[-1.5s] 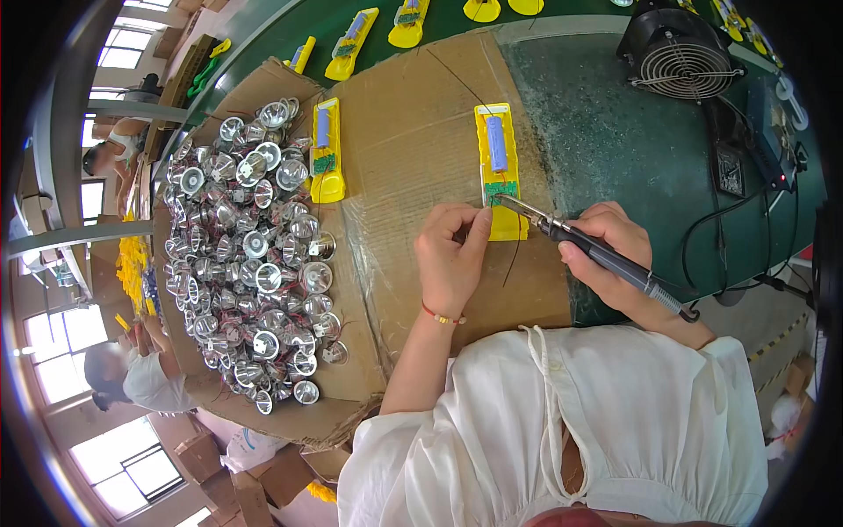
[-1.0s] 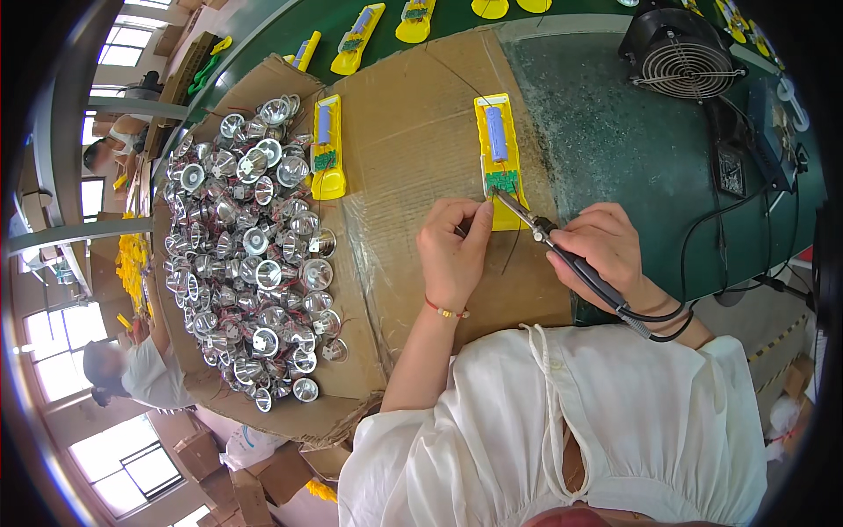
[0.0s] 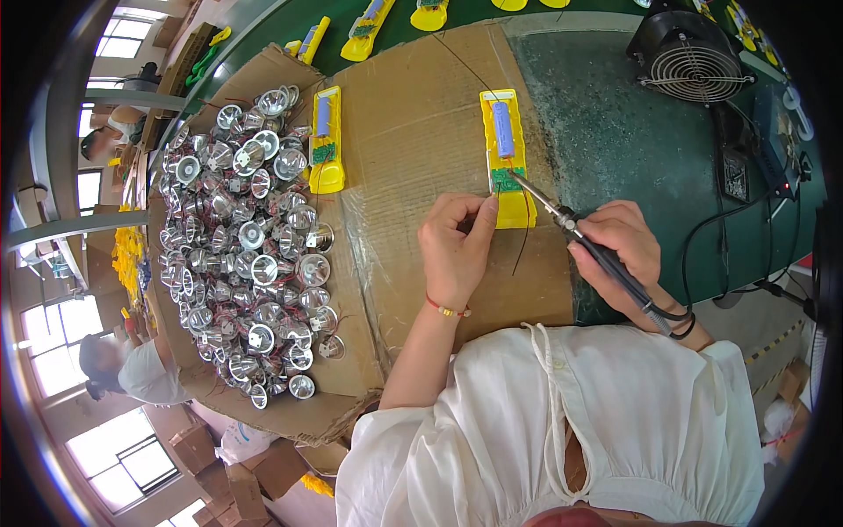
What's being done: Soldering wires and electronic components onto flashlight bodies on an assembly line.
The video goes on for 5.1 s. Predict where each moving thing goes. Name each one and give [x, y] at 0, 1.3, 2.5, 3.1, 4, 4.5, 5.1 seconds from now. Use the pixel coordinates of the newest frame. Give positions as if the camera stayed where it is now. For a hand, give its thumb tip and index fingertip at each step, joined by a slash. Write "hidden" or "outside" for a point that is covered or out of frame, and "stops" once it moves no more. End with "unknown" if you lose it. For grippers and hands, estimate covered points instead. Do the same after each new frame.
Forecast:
soldering iron: [599, 253] [627, 242] [667, 222] [654, 227] [659, 219] [654, 208] [671, 191]
yellow flashlight body: [506, 157] [507, 156] [525, 54] outside stops
yellow flashlight body: outside outside outside outside [389, 127] stops
yellow flashlight body: [510, 3] [510, 3] [510, 3] outside [433, 51] [357, 137] [357, 137]
yellow flashlight body: [429, 11] [429, 11] [429, 11] [429, 11] [429, 11] outside [514, 158]
yellow flashlight body: [367, 26] [367, 26] [367, 26] [367, 26] outside [424, 4] [452, 138]
left hand: [491, 200]/[486, 203] [503, 201]/[495, 204] [524, 129]/[494, 52] outside [464, 10]/[436, 1] [438, 31]/[430, 37] [226, 138]/[180, 159]
right hand: [577, 242]/[586, 226] [600, 234]/[608, 224] [643, 207]/[646, 203] [625, 218]/[638, 208] [632, 203]/[638, 199] [631, 197]/[637, 197] [655, 177]/[653, 177]

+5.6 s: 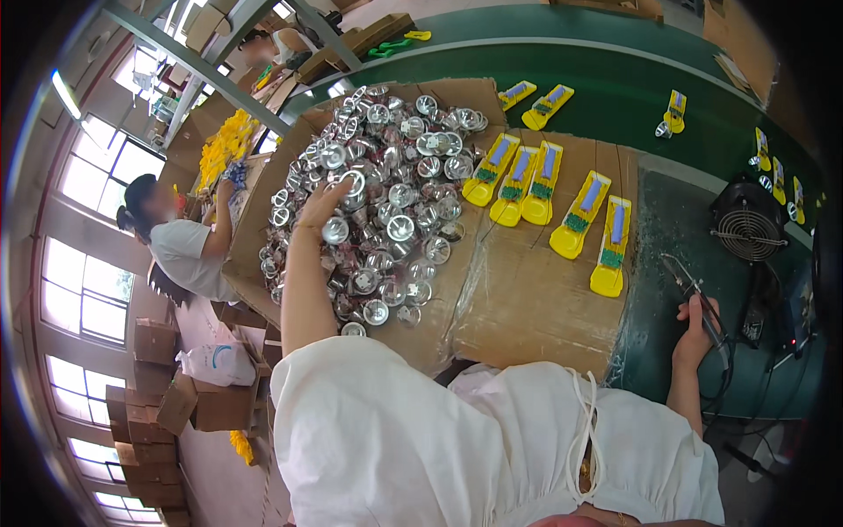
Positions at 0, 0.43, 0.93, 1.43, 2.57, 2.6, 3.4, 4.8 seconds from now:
soldering iron: [702, 310] [699, 312] [697, 313] [692, 311] [694, 332] [693, 331] [676, 331] [675, 324]
silver reflector with wires: hidden [493, 202] [496, 220] [498, 237] [564, 291] [565, 290] [559, 308] hidden
left hand: [350, 179]/[329, 181] [431, 193]/[409, 152] [509, 216]/[479, 199] [506, 242]/[481, 232] [554, 314]/[566, 308] [559, 313]/[568, 306] [562, 308]/[566, 298] [589, 268]/[583, 269]
right hand: [695, 294]/[693, 295] [693, 297]/[691, 297] [689, 299]/[688, 301] [686, 301]/[685, 300] [688, 324]/[689, 320] [685, 325]/[687, 321] [663, 322]/[666, 318] [661, 308]/[663, 305]

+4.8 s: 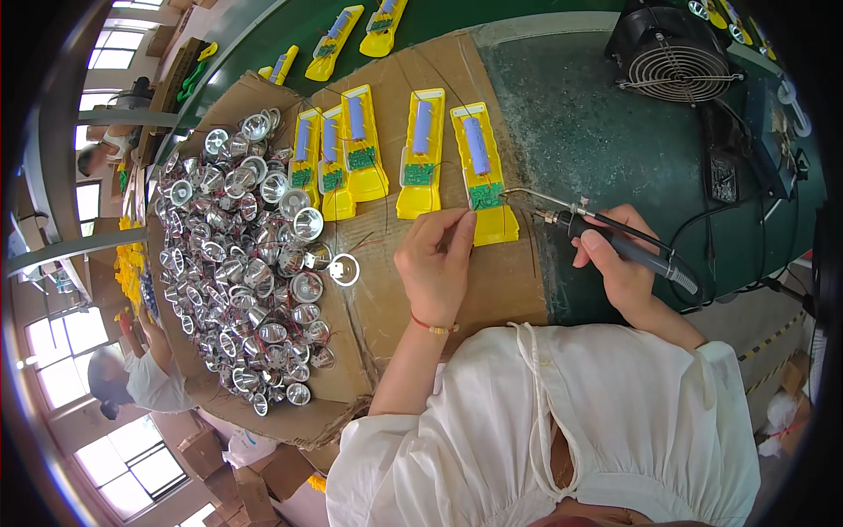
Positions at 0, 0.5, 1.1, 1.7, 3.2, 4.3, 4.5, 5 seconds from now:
soldering iron: [616, 244] [607, 246] [609, 253] [626, 252] [651, 227] [580, 256] [572, 249] [576, 249]
yellow flashlight body: [421, 153] [421, 153] [421, 153] [421, 153] [448, 152] [451, 177] stops
left hand: [470, 217]/[463, 221] [484, 218]/[477, 220] [483, 213]/[477, 218] [481, 211]/[473, 217] [468, 196]/[443, 146] [438, 218]/[431, 222] stops
right hand: [588, 231]/[590, 223] [574, 238]/[578, 228] [572, 241]/[577, 231] [593, 237]/[595, 226] [635, 214]/[632, 206] [545, 251]/[551, 237] [533, 242]/[539, 229] [545, 241]/[549, 229]

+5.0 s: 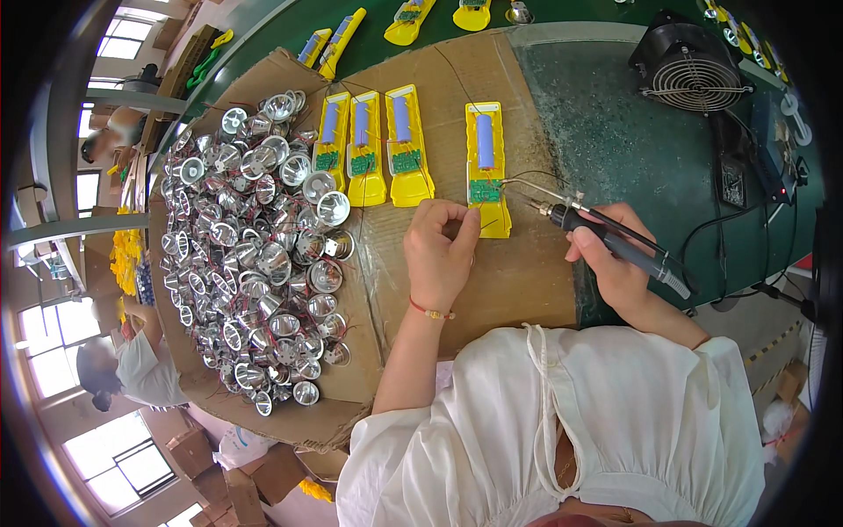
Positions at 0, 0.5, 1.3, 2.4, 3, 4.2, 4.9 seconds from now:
soldering iron: [610, 241] [617, 245] [599, 231] [654, 241] [656, 242] [660, 217] [675, 218]
yellow flashlight body: [486, 169] [486, 169] [486, 169] [598, 8] outside stops
yellow flashlight body: [473, 11] [473, 11] [473, 11] [473, 11] [473, 11] [522, 101] [537, 199]
yellow flashlight body: [410, 17] [410, 17] [410, 17] [410, 17] [410, 17] [460, 93] [455, 131]
silver reflector with wires: hidden [464, 248] [469, 260] [581, 47] outside stops
left hand: [473, 209]/[465, 213] [481, 226]/[474, 217] [472, 207]/[465, 213] [574, 17]/[562, 19] outside [479, 142]/[474, 137] [293, 206]/[285, 215]
right hand: [581, 232]/[583, 221] [588, 238]/[592, 222] [560, 220]/[565, 214] [625, 229]/[632, 222] [625, 236]/[638, 218] [645, 205]/[646, 201] [658, 199]/[655, 195]

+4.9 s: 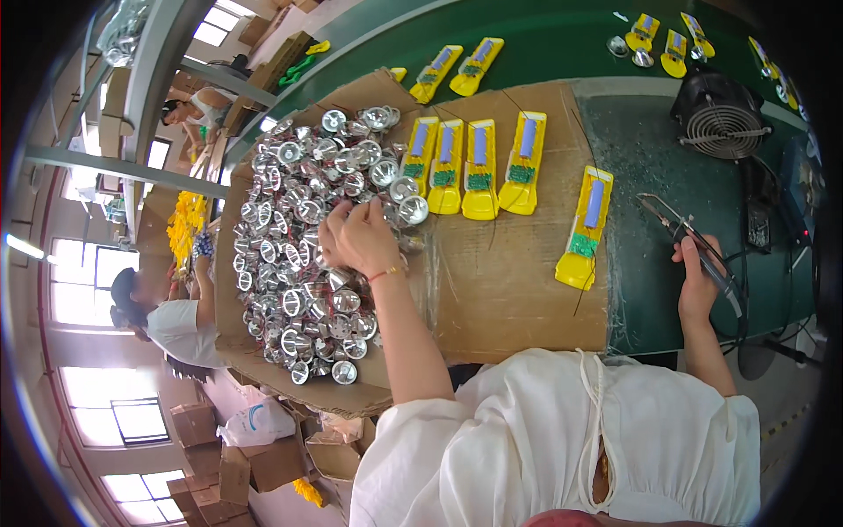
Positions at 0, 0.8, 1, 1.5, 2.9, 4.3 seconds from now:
soldering iron: [702, 253] [661, 300] [659, 299] [658, 295] [666, 309] [708, 279]
yellow flashlight body: [585, 227] [585, 227] [585, 227] [585, 227] [585, 227] [621, 161]
left hand: [378, 197]/[368, 203] [565, 252]/[557, 256] [564, 251]/[557, 255] [564, 250]/[558, 254] [567, 261]/[563, 257] [581, 196]/[573, 203]
right hand: [687, 235]/[686, 232] [635, 286]/[642, 278] [633, 284]/[638, 277] [637, 283]/[643, 276] [641, 291]/[646, 284] [690, 264]/[694, 258]

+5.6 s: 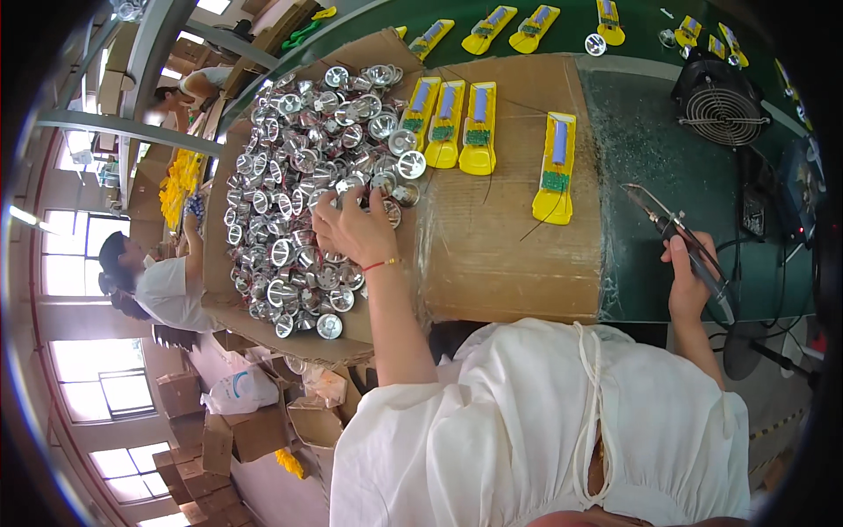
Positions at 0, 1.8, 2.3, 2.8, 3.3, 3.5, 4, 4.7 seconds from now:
soldering iron: [689, 253] [656, 246] [658, 250] [673, 247] [659, 254] [643, 248] [637, 235] [679, 246]
silver reflector with wires: [350, 192] [538, 240] [513, 210] [513, 210] [525, 224] [529, 229] [532, 232] [524, 237]
left hand: [377, 194]/[359, 190] [542, 196]/[534, 199] [537, 233]/[508, 180] [440, 204]/[423, 178] [528, 193]/[522, 192] [532, 197]/[526, 200] [537, 200]/[531, 203] [526, 193]/[520, 187]
right hand: [677, 234]/[679, 230] [629, 226]/[635, 224] [635, 230]/[639, 229] [649, 226]/[651, 224] [635, 236]/[640, 231] [617, 234]/[624, 228] [609, 218]/[614, 220] [655, 224]/[659, 225]

